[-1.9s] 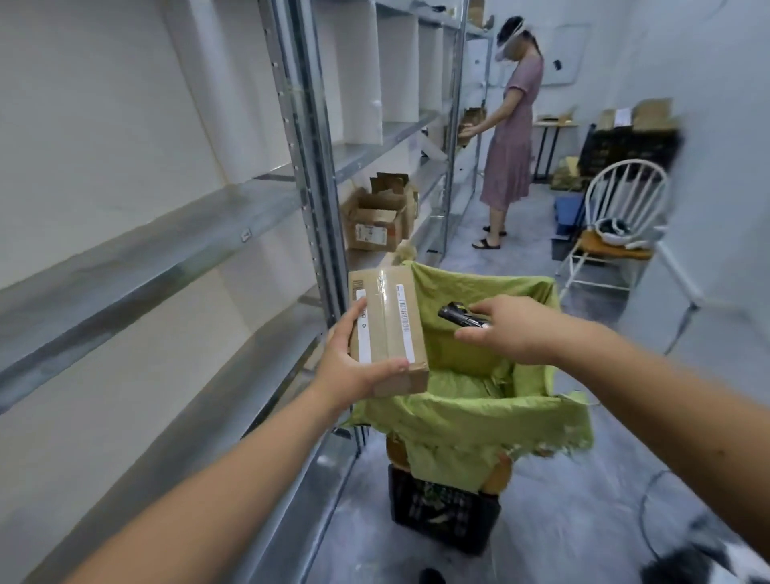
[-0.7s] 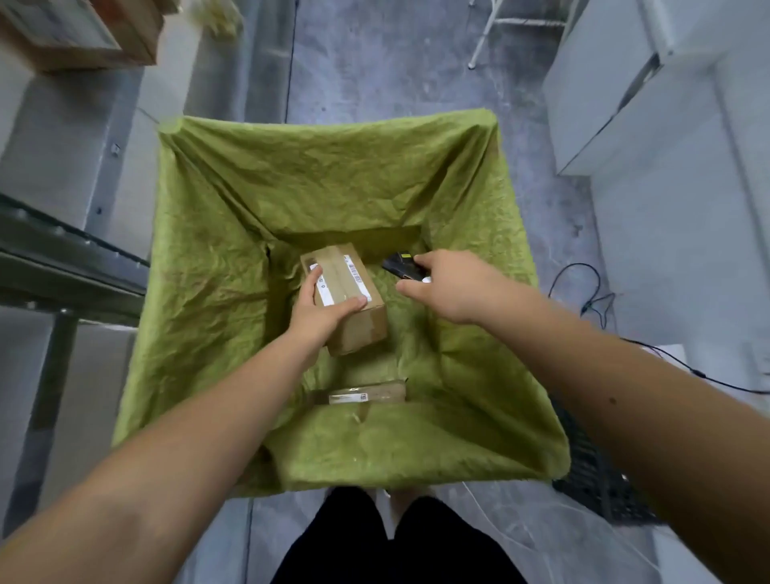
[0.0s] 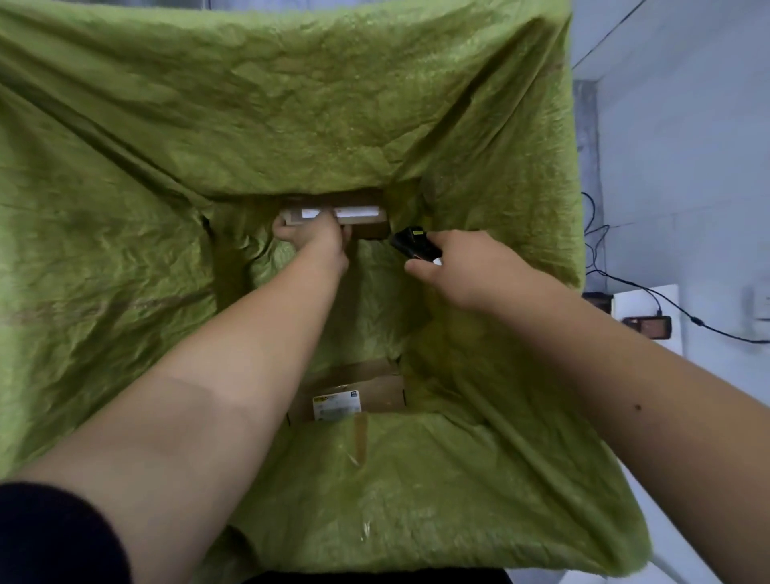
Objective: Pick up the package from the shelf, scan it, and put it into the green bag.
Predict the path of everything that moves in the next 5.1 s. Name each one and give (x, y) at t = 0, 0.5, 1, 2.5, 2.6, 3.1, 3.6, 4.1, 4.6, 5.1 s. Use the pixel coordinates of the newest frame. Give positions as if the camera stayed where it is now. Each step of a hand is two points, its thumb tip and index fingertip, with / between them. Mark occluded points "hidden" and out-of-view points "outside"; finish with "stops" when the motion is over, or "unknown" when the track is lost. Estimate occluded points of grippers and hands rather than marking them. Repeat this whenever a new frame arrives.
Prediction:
black handheld barcode scanner: (415, 243) (416, 248) (486, 296) hidden hidden hidden hidden hidden hidden hidden
left hand: (329, 211)/(291, 214) (342, 258)/(313, 225) (376, 320)/(360, 274) unknown
right hand: (405, 258)/(423, 247) (408, 264)/(426, 245) (478, 323)/(496, 277) unknown

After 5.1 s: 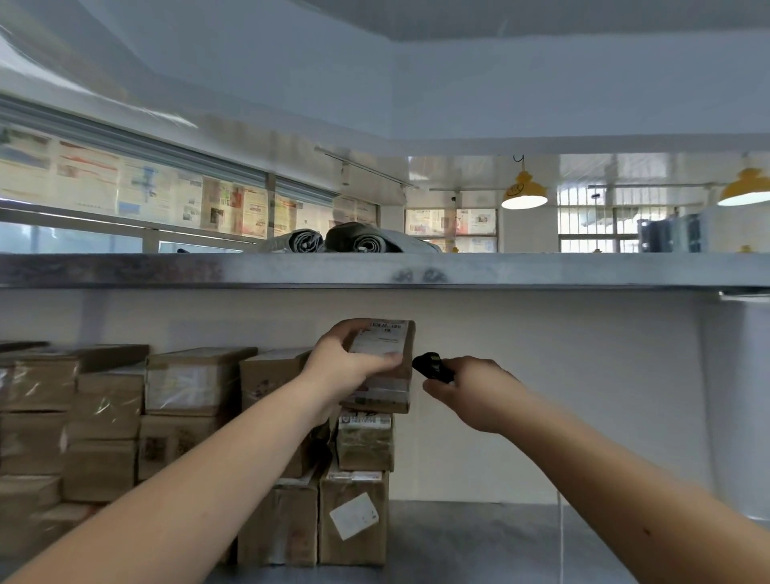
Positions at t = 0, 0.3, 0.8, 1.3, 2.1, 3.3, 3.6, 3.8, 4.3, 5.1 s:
black handheld barcode scanner: (432, 366) (469, 371) (492, 432) outside outside hidden hidden hidden hidden hidden
cardboard box with white shipping label and red tape: (381, 364) (407, 352) (403, 390) (286, 524) outside hidden hidden hidden hidden hidden
left hand: (400, 351)/(376, 320) (422, 378)/(378, 303) (427, 470)/(377, 324) outside/(257, 453) outside unknown
right hand: (426, 377)/(443, 379) (460, 383)/(471, 382) (478, 452)/(482, 438) outside outside unknown

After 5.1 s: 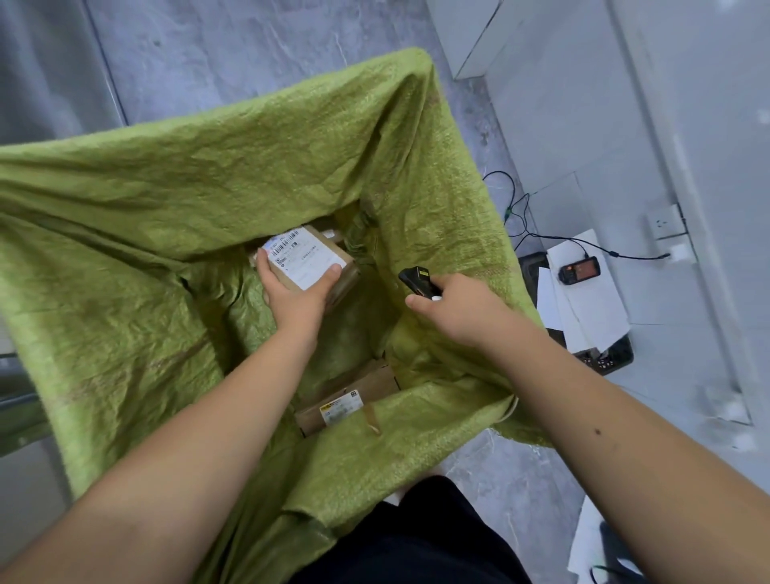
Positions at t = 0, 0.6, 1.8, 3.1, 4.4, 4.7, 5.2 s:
black handheld barcode scanner: (419, 282) (397, 286) (397, 315) outside hidden hidden hidden
cardboard box with white shipping label and red tape: (306, 263) (301, 240) (294, 241) stops
left hand: (342, 269)/(268, 248) (294, 240)/(266, 252) (322, 341)/(285, 310) outside unknown
right hand: (408, 295)/(425, 293) (386, 299)/(402, 291) (392, 341)/(405, 306) outside unknown

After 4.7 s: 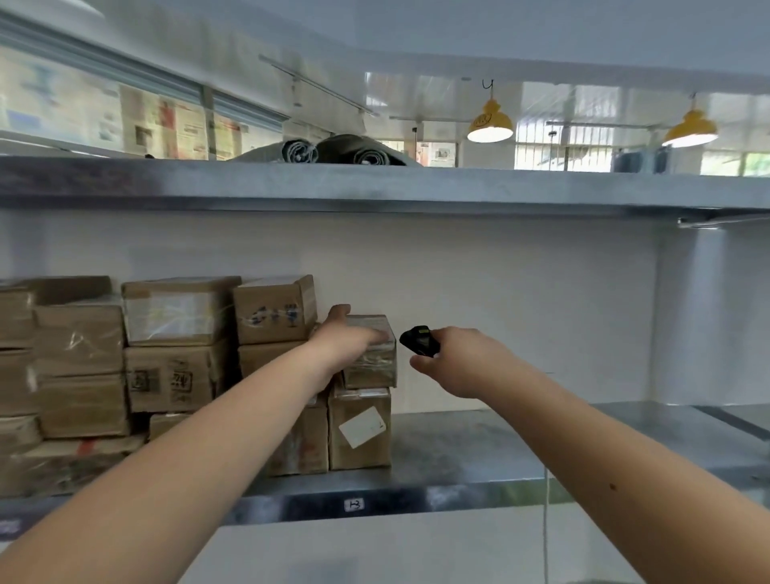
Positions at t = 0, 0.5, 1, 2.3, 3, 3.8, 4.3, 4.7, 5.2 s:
black handheld barcode scanner: (419, 341) (439, 343) (459, 351) (477, 406) (622, 499) hidden hidden hidden hidden
narrow cardboard box with blue-marked label: (371, 352) (391, 327) (409, 335) (410, 327) (549, 398) outside hidden hidden hidden
left hand: (388, 329)/(349, 304) (400, 349)/(365, 285) (426, 373)/(390, 281) (415, 367)/(403, 285) (549, 450)/(526, 323) unknown
right hand: (413, 355)/(429, 346) (431, 357)/(441, 349) (451, 360)/(461, 361) (472, 419)/(479, 400) (599, 512)/(628, 503) unknown

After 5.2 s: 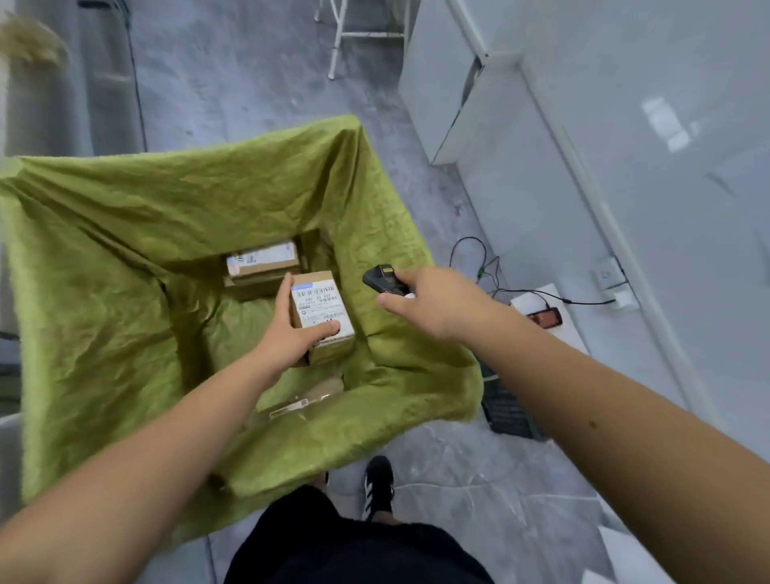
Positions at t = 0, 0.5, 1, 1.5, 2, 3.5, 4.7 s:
black handheld barcode scanner: (385, 279) (386, 283) (392, 288) (377, 284) (379, 318) hidden hidden
narrow cardboard box with blue-marked label: (320, 313) (329, 306) (339, 319) hidden hidden hidden hidden
left hand: (339, 327)/(290, 275) (346, 317)/(307, 289) (341, 313)/(328, 295) (326, 320)/(316, 293) (326, 365)/(279, 328) unknown
right hand: (379, 295)/(394, 296) (378, 291)/(393, 295) (385, 293)/(405, 284) (371, 295)/(385, 291) (381, 338)/(382, 319) unknown

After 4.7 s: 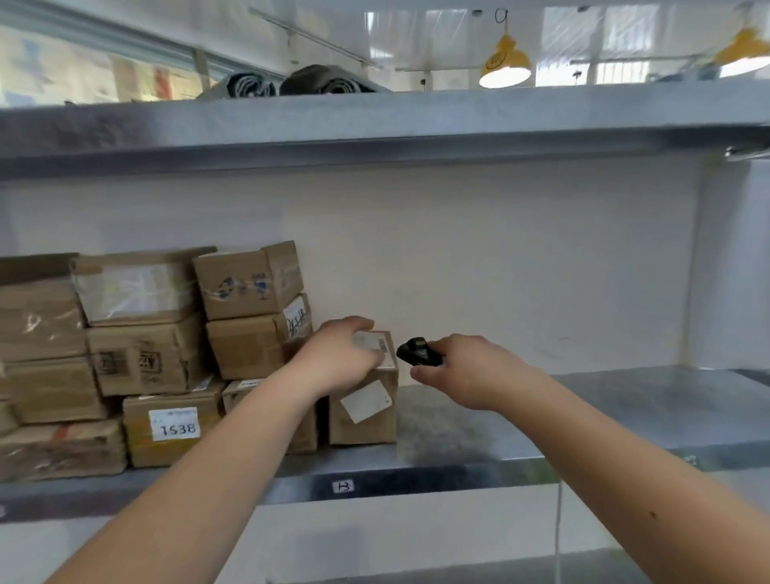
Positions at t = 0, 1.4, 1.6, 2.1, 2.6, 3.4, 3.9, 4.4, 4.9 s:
black handheld barcode scanner: (419, 353) (480, 395) (485, 433) outside outside outside hidden hidden hidden
cardboard box with shipping label and tilted white sticker: (363, 390) (396, 385) (390, 401) (377, 428) (381, 432) (548, 579) outside hidden outside
left hand: (381, 350)/(374, 318) (426, 446)/(395, 332) (428, 473)/(397, 349) (423, 504)/(399, 377) (428, 506)/(406, 377) outside/(539, 440) unknown
right hand: (413, 364)/(425, 359) (471, 408)/(484, 413) (469, 446)/(494, 452) outside outside outside unknown

